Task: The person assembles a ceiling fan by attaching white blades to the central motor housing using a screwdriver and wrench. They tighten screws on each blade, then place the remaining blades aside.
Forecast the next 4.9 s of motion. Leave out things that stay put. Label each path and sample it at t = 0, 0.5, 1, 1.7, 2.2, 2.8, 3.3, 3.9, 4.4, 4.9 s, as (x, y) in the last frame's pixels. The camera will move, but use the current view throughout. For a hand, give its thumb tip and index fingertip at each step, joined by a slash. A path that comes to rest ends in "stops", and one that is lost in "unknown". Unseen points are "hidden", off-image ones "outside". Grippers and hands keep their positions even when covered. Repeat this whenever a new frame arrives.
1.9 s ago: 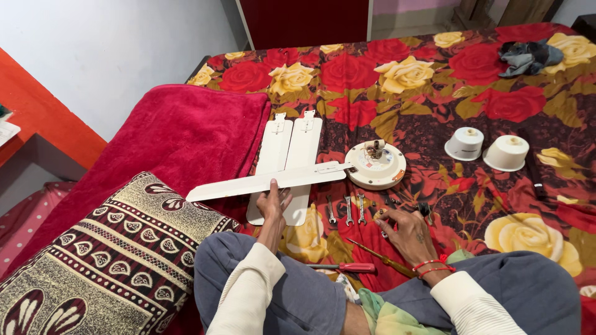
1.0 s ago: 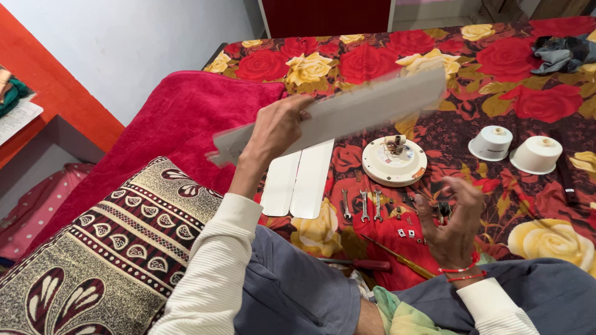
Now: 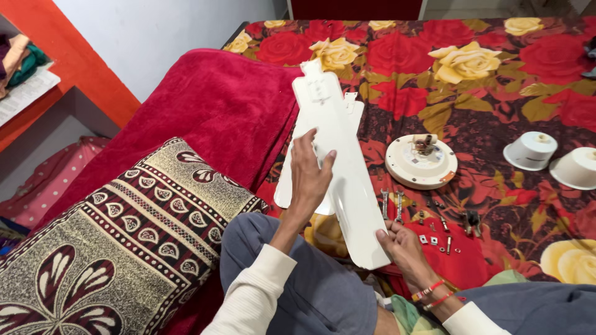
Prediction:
white fan blade: (340, 167) (310, 137) (260, 137) stops
black and metal shackle clamp: (471, 222) (471, 222) (471, 222) (471, 222) (471, 222) (471, 222) (471, 222) (466, 217) (485, 207) (518, 196)
left hand: (333, 152)/(314, 129) (294, 149)/(295, 140) (246, 146)/(244, 139) (293, 142)/(272, 117) (378, 185)/(369, 159) (370, 190)/(370, 181) (374, 192)/(378, 182) (381, 195)/(385, 186) stops
right hand: (377, 232)/(372, 228) (309, 191)/(312, 183) (308, 208)/(315, 196) (318, 200)/(325, 186) (447, 189)/(450, 175) (458, 200)/(458, 193) (509, 183)/(512, 175) (464, 233)/(467, 201) (478, 217)/(482, 192) (510, 212)/(515, 184)

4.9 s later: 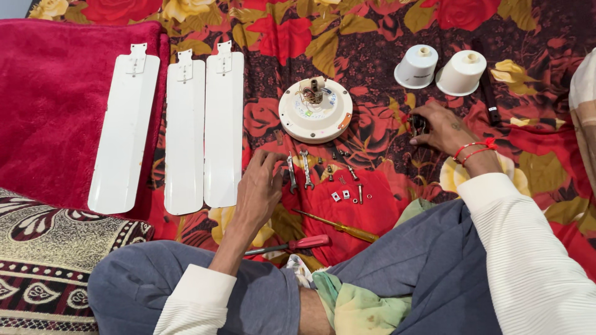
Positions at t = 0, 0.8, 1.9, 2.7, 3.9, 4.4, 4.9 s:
small dark screw: (342, 153) (339, 152) hidden hidden hidden (400, 123) (400, 123)
small dark screw: hidden hidden (340, 153) (340, 153) (391, 127) stops
right hand: (413, 144)/(413, 113) (348, 159)/(346, 149) (392, 128)/(396, 124) (352, 155)/(351, 143) (390, 131)/(391, 127) (337, 163)/(336, 152) (346, 151)/(344, 145)

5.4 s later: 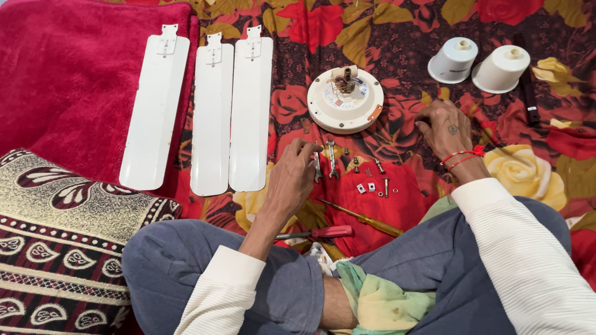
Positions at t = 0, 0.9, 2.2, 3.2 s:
small metal screw: (346, 151) (342, 150) (412, 120) hidden
right hand: (418, 124)/(418, 119) (345, 159)/(341, 150) (361, 157)/(360, 149) (408, 122)/(406, 116)

